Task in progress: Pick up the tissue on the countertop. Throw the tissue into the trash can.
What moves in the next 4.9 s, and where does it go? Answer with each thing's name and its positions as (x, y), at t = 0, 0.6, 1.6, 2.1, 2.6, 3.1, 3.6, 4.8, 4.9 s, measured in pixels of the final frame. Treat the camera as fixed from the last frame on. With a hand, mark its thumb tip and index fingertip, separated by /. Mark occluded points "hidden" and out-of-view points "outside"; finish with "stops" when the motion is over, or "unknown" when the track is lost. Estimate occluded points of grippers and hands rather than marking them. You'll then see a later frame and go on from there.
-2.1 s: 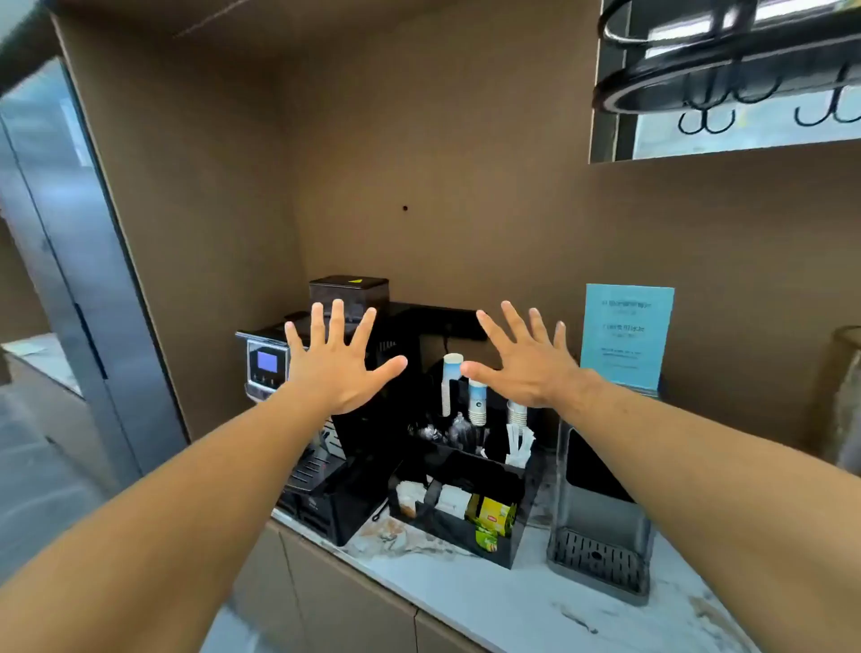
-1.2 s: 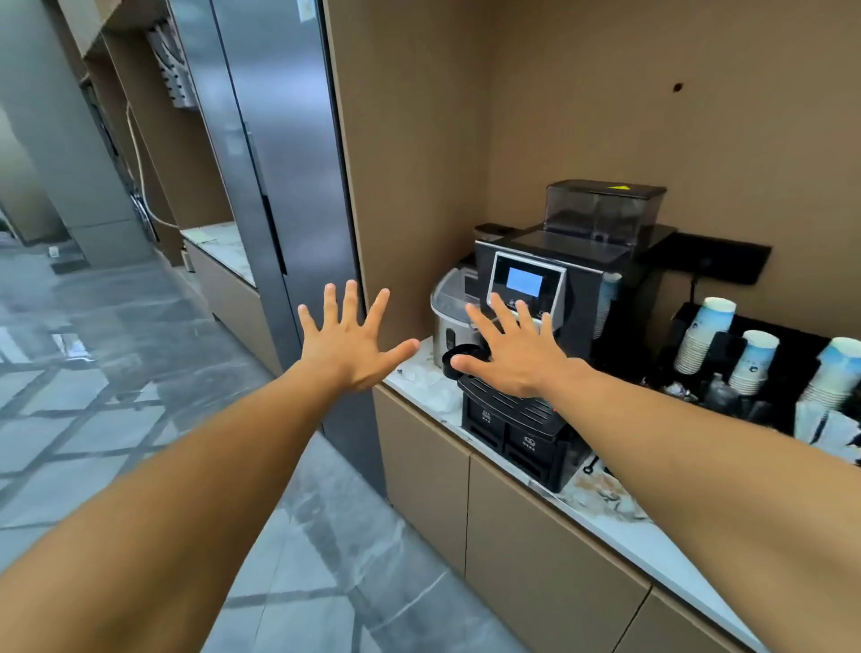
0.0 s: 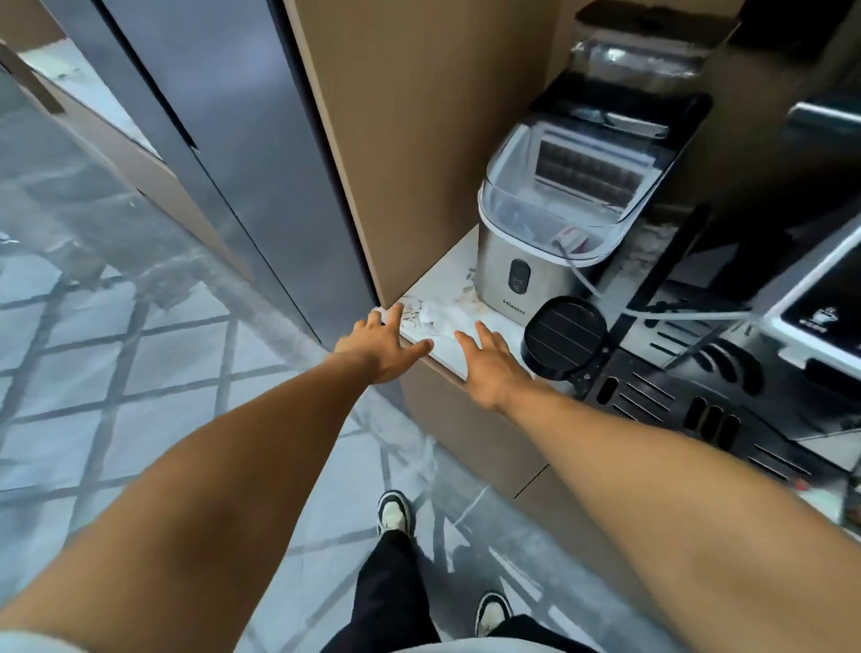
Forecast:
crumpled white tissue: (428, 320) (428, 320) (457, 326) (496, 429) outside outside outside outside outside
crumpled white tissue: (455, 345) (455, 345) (470, 362) (516, 480) outside outside outside outside outside
left hand: (430, 340)/(401, 304) (432, 322)/(465, 326) (461, 339)/(466, 340) (486, 425)/(494, 426) (636, 628)/(644, 636) outside outside outside outside
right hand: (488, 377)/(463, 327) (502, 388)/(505, 343) (508, 384)/(500, 367) (543, 492)/(538, 472) outside outside outside outside outside

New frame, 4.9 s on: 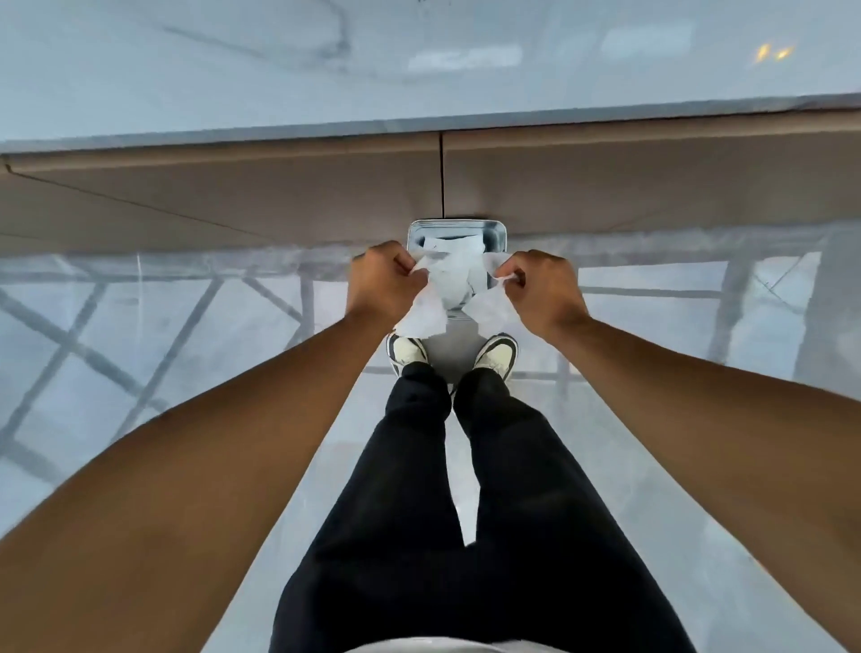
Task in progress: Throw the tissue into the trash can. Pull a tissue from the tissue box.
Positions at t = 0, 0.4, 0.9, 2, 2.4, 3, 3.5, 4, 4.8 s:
crumpled white tissue: (424, 304) (430, 286) (443, 284) hidden hidden hidden hidden hidden hidden
crumpled white tissue: (491, 303) (473, 285) (467, 288) hidden hidden hidden hidden hidden hidden
left hand: (420, 273)/(414, 275) (429, 265)/(423, 267) (447, 272)/(435, 260) (418, 295)/(379, 237) (392, 282)/(319, 206) (373, 235)/(278, 116) (533, 71)/outside outside outside
right hand: (516, 279)/(500, 275) (486, 266)/(476, 264) (473, 275)/(468, 253) (446, 306)/(487, 237) (415, 313)/(475, 215) (412, 288)/(476, 145) (539, 151)/outside outside outside

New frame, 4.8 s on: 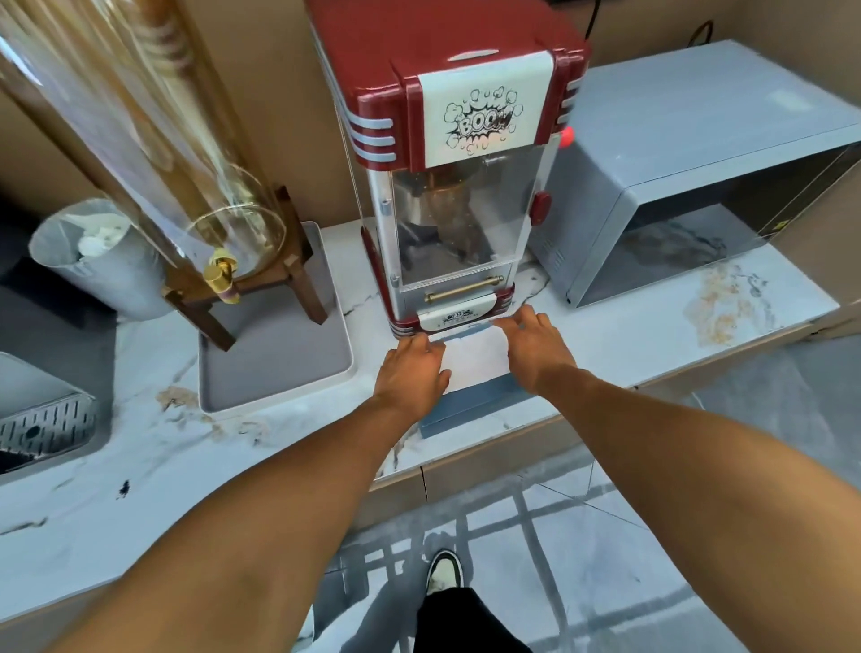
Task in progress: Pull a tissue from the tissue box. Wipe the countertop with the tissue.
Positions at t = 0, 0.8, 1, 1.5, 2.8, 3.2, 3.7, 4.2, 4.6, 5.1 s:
folded white rectangular tissue: (475, 357) (472, 363) (449, 366) (286, 405) (134, 465) (129, 467) (113, 473) (108, 491) (110, 530) (126, 447)
left hand: (446, 369)/(439, 346) (430, 358)/(431, 363) (397, 370)/(403, 373) (205, 431)/(216, 428) (52, 491)/(74, 482) (64, 482)/(81, 478) (52, 493)/(55, 474) (39, 511)/(47, 484) stops
right hand: (515, 350)/(499, 315) (514, 352)/(509, 338) (499, 348)/(489, 344) (322, 389)/(315, 382) (158, 431)/(155, 432) (138, 446)/(136, 435) (115, 454)/(115, 452) (112, 480)/(107, 477) (110, 521)/(106, 518) (129, 442)/(125, 442)

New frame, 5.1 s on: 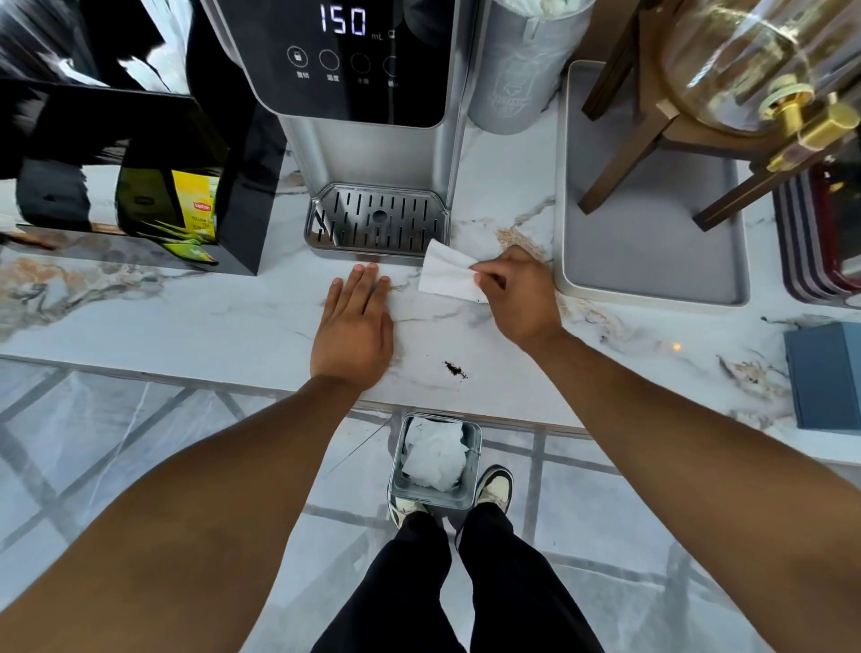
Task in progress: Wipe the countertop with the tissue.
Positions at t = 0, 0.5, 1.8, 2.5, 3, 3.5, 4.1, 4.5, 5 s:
folded white rectangular tissue: (452, 273) (417, 335) (439, 428) (413, 304) (427, 433) (414, 290) (419, 428) (484, 279) (420, 438)
right hand: (483, 276)/(472, 271) (445, 334)/(434, 327) (473, 421)/(463, 414) (448, 307)/(435, 297) (460, 417)/(443, 408) (448, 284)/(431, 274) (448, 421)/(428, 417) (522, 285)/(508, 274) (456, 427)/(436, 420)

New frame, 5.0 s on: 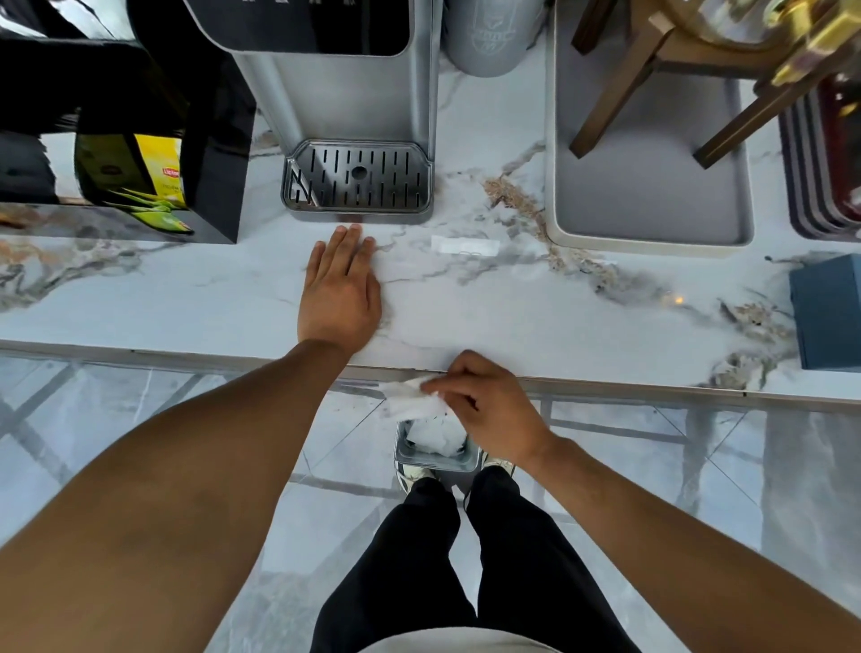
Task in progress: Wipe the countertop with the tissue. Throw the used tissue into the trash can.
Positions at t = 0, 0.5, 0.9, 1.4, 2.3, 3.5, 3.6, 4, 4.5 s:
folded white rectangular tissue: (413, 399) (438, 310) (434, 316) (459, 324) (453, 325) (450, 443) (449, 446) (447, 450) (435, 444)
left hand: (365, 273)/(364, 240) (360, 272)/(367, 250) (388, 287)/(377, 277) (424, 339)/(432, 309) (390, 318)/(380, 315) (385, 442)/(383, 438) (389, 449)/(384, 442) (397, 452)/(391, 437) (402, 439)/(399, 432)
right hand: (449, 386)/(429, 380) (469, 315)/(463, 289) (468, 318)/(467, 277) (502, 334)/(495, 311) (516, 315)/(529, 314) (508, 430)/(513, 430) (507, 436)/(512, 429) (495, 453)/(497, 442) (470, 445)/(470, 445)

